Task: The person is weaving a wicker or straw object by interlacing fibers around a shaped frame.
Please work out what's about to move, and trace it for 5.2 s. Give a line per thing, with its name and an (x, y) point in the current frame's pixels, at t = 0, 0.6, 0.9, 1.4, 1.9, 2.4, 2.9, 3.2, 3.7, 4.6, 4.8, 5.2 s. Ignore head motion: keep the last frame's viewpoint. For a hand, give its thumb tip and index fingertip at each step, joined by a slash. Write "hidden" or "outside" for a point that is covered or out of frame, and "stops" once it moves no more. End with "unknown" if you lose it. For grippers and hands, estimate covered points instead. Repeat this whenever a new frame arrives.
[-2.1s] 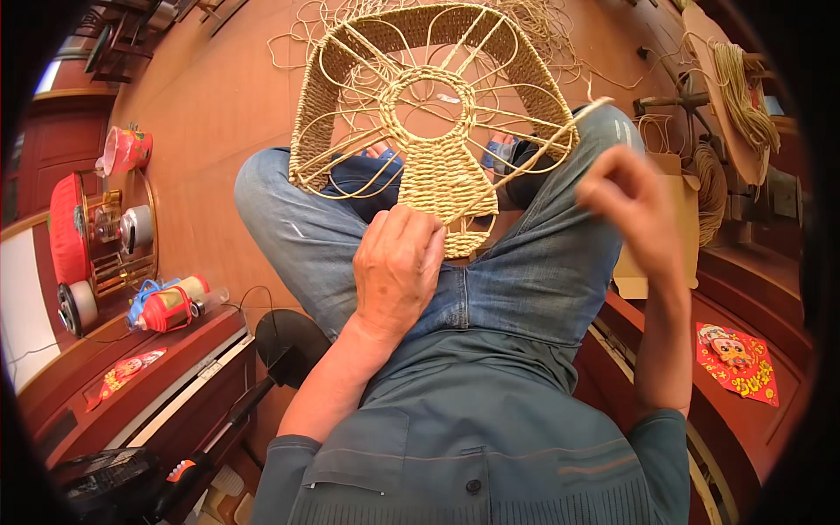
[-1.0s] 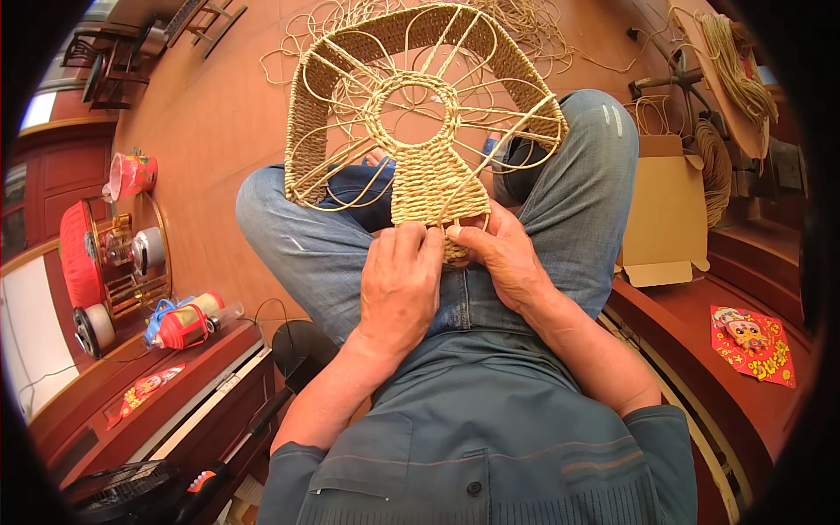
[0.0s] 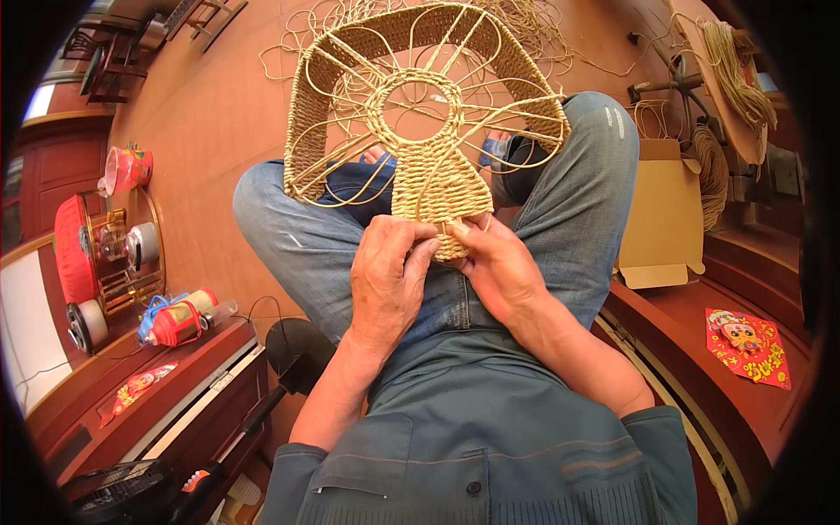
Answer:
twisted straw strand: (451, 151) (443, 143) (440, 137) (450, 123) (455, 121) (451, 123) (463, 123) (524, 208) (617, 191) (502, 134) (530, 158) (545, 221)
left hand: (432, 244)/(427, 234) (433, 244)/(428, 235) (432, 243)/(433, 233) (461, 254)/(465, 225) (468, 251)/(476, 226) (471, 251)/(475, 230) (455, 235)/(455, 214) (472, 240)/(479, 223) (474, 223)/(466, 223) (456, 224)/(445, 219) (462, 220)/(454, 214) (489, 230)/(487, 218)
right hand: (460, 220)/(454, 200) (459, 221)/(472, 191) (467, 220)/(477, 194) (475, 220)/(477, 200) (487, 225)/(475, 202) (487, 223)/(472, 198) (488, 220)/(474, 197) (558, 203)/(543, 190) (713, 195)/(708, 173) (474, 220)/(480, 182) (472, 217)/(469, 185) (577, 198)/(568, 184)

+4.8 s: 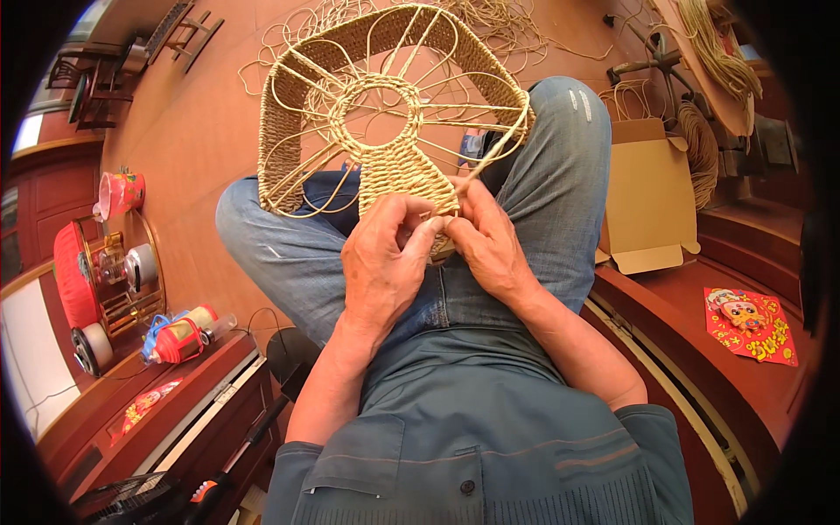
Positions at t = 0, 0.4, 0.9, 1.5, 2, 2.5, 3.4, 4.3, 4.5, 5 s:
twisted straw strand: (496, 151) (516, 213) (549, 169) (512, 148) (522, 177) (517, 192) (518, 191) (531, 210) (532, 213) (422, 223)
left hand: (432, 220)/(423, 214) (458, 227)/(455, 215) (436, 214)/(422, 220) (419, 213)/(412, 211) (397, 212)/(398, 205) (405, 232)/(404, 225) (406, 234)/(402, 225) (402, 238)/(400, 230) (410, 240)/(409, 221) (347, 225)/(355, 212)
right hand: (443, 215)/(439, 183) (546, 186)/(537, 172) (587, 186)/(584, 188) (445, 218)/(449, 185) (443, 214)/(433, 200) (437, 217)/(426, 214) (437, 221)/(428, 198) (436, 222)/(438, 192) (437, 219)/(441, 188) (440, 245)/(440, 225)

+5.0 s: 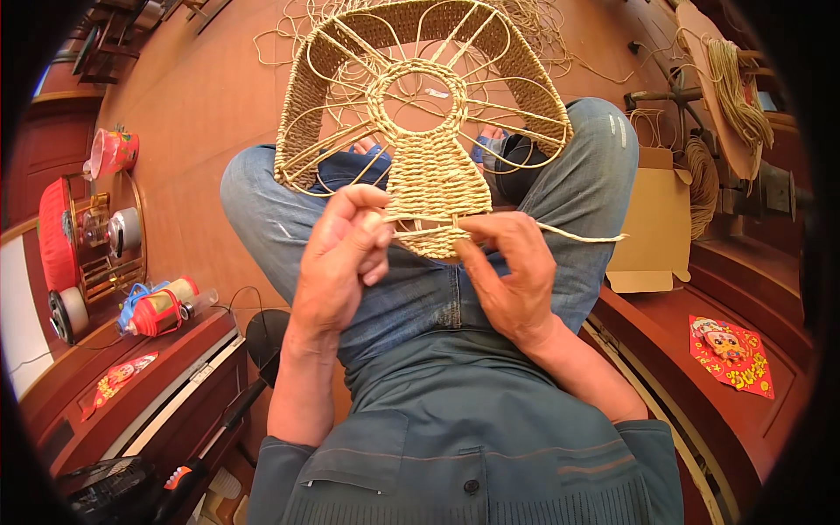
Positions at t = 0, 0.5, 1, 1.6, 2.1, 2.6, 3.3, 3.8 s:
twisted straw strand: (453, 220) (386, 180) (507, 221) (448, 147) (447, 146) (441, 157) (429, 224) (389, 224)
left hand: (375, 213)/(383, 200) (329, 160)/(334, 149) (481, 180)/(485, 159) (419, 223)/(414, 182) (427, 230)/(425, 187) (401, 237)/(404, 195) (386, 222)/(405, 192) (353, 229)/(350, 214)
right hand: (465, 245)/(471, 225) (449, 249)/(441, 228) (435, 253)/(439, 228) (432, 252)/(440, 230) (433, 249)/(442, 233) (436, 248)/(443, 234) (435, 251)/(447, 235) (430, 252)/(441, 231)

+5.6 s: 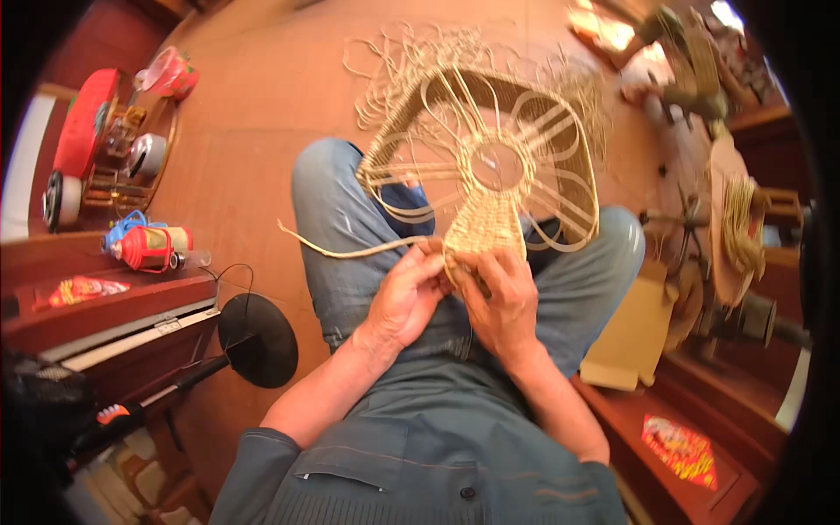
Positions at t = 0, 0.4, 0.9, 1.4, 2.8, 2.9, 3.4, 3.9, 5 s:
woven straw basket frame: (488, 173) (489, 173) (490, 174) (487, 179) (489, 182) (490, 183) (510, 196) (489, 179) (486, 178)
twisted straw strand: (352, 253) (354, 250) (527, 218) (468, 253) (440, 253) (439, 248) (491, 285) (370, 273) (425, 255)
left hand: (437, 253)/(447, 246) (449, 265)/(446, 250) (442, 249)/(443, 252) (431, 243)/(433, 249) (420, 250)/(432, 244) (417, 249)/(426, 243) (450, 282)/(446, 297) (352, 258)/(351, 255) (405, 250)/(400, 246)
right hand: (463, 272)/(466, 259) (461, 267)/(472, 263) (634, 211)/(614, 238) (492, 267)/(497, 263) (453, 261)/(466, 256) (452, 262)/(466, 261) (539, 263)/(535, 299) (510, 272)/(507, 256) (469, 284)/(457, 263)

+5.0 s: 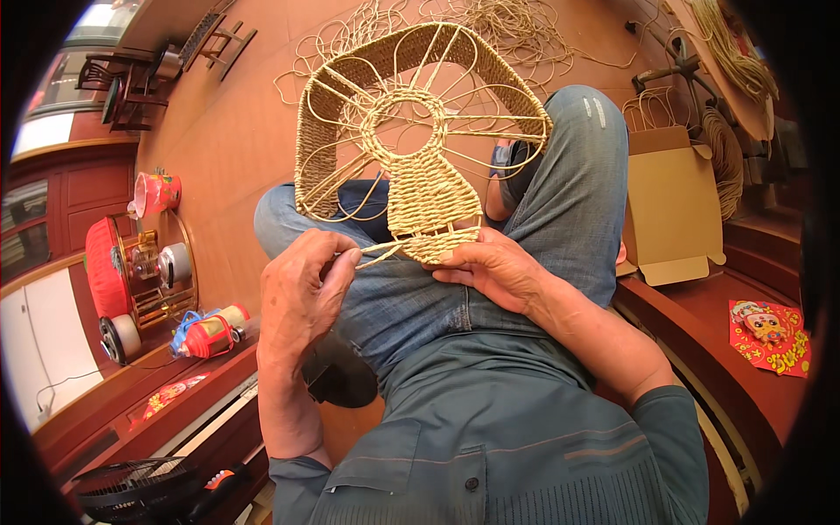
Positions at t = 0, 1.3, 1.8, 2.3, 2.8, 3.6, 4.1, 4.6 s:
twisted straw strand: (374, 251) (376, 244) (380, 250) (377, 250) (378, 244) (413, 234) (445, 231) (350, 266)
left hand: (352, 256)/(348, 255) (353, 247)/(343, 249) (359, 256)/(349, 256) (356, 254)/(347, 257) (362, 242)/(350, 245) (403, 240)/(394, 242) (437, 234)/(433, 230) (443, 230)/(437, 225)
right hand: (446, 252)/(432, 235) (445, 254)/(430, 238) (446, 253)/(431, 239) (448, 254)/(432, 234) (448, 254)/(432, 236) (453, 246)/(443, 233) (455, 245)/(449, 211) (456, 250)/(449, 203)

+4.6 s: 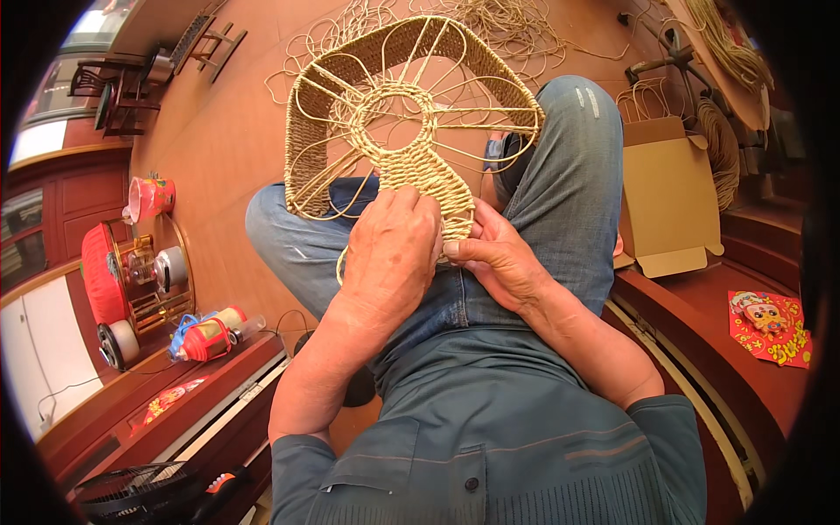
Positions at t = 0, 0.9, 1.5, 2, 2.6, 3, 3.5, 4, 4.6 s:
twisted straw strand: (341, 265) (460, 223) (470, 217) (474, 218) (475, 218) (473, 219) (545, 204) (552, 204) (427, 168)
left hand: (435, 226)/(428, 220) (447, 223)/(441, 217) (453, 235)/(454, 225) (454, 234)/(455, 225) (456, 232)/(453, 226) (440, 223)/(444, 212) (379, 235)/(385, 224) (412, 238)/(413, 229) (456, 216)/(435, 220)
right hand: (449, 246)/(441, 198) (475, 231)/(451, 210) (470, 223)/(450, 212) (462, 228)/(451, 214) (464, 222)/(455, 212) (465, 222)/(456, 219) (640, 161)/(632, 151) (642, 154)/(636, 145) (522, 196)/(513, 183)

